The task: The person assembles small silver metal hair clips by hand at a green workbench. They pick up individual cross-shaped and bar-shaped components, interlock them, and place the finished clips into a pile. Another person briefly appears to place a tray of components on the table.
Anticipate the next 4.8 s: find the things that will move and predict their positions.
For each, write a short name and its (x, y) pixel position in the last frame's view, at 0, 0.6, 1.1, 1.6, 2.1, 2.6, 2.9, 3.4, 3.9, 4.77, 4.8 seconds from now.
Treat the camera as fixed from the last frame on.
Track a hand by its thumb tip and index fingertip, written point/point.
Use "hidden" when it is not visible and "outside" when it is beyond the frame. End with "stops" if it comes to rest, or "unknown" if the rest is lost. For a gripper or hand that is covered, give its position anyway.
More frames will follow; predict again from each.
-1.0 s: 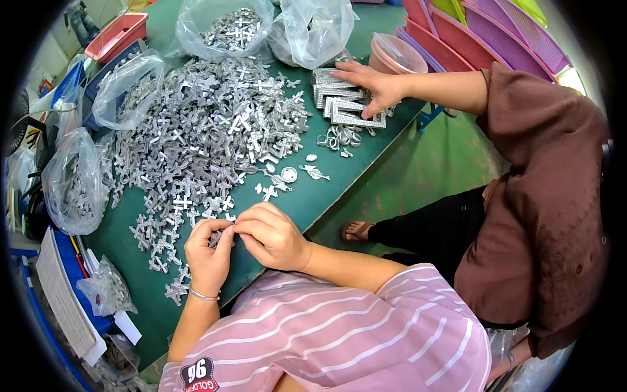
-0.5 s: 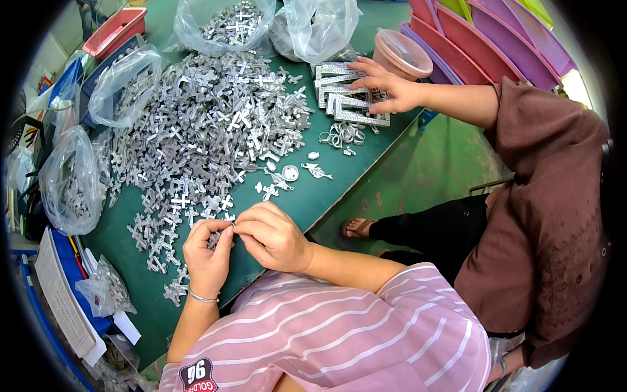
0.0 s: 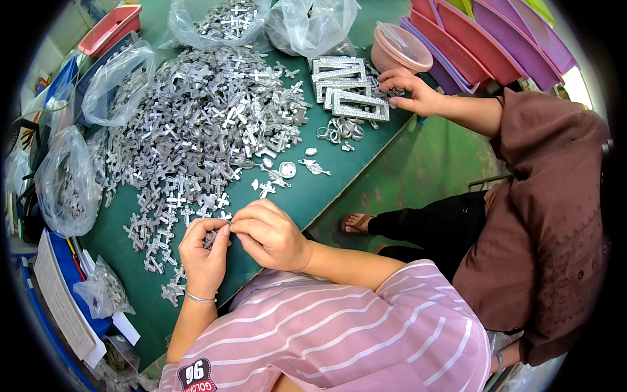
right hand: (243, 232)/(238, 227) (359, 119)/(366, 102) (365, 102)/(366, 92) (363, 111)/(365, 106) (364, 109)/(375, 94) (378, 110)/(382, 99) (378, 112)/(382, 103) (370, 104)/(366, 89) (369, 101)/(368, 92) (372, 113)/(380, 96) (371, 113)/(380, 96)

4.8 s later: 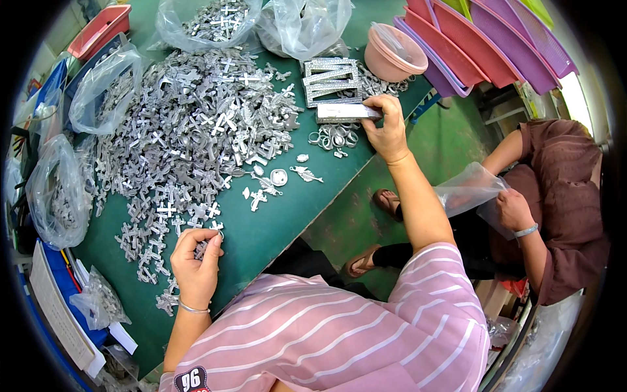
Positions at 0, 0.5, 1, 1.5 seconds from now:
stack of rectangular silver frames: (345, 113) (343, 113) (344, 115) (334, 106)
right hand: (365, 116)/(374, 99) (366, 119)/(369, 111) (364, 123)/(366, 113) (350, 103)/(345, 88)

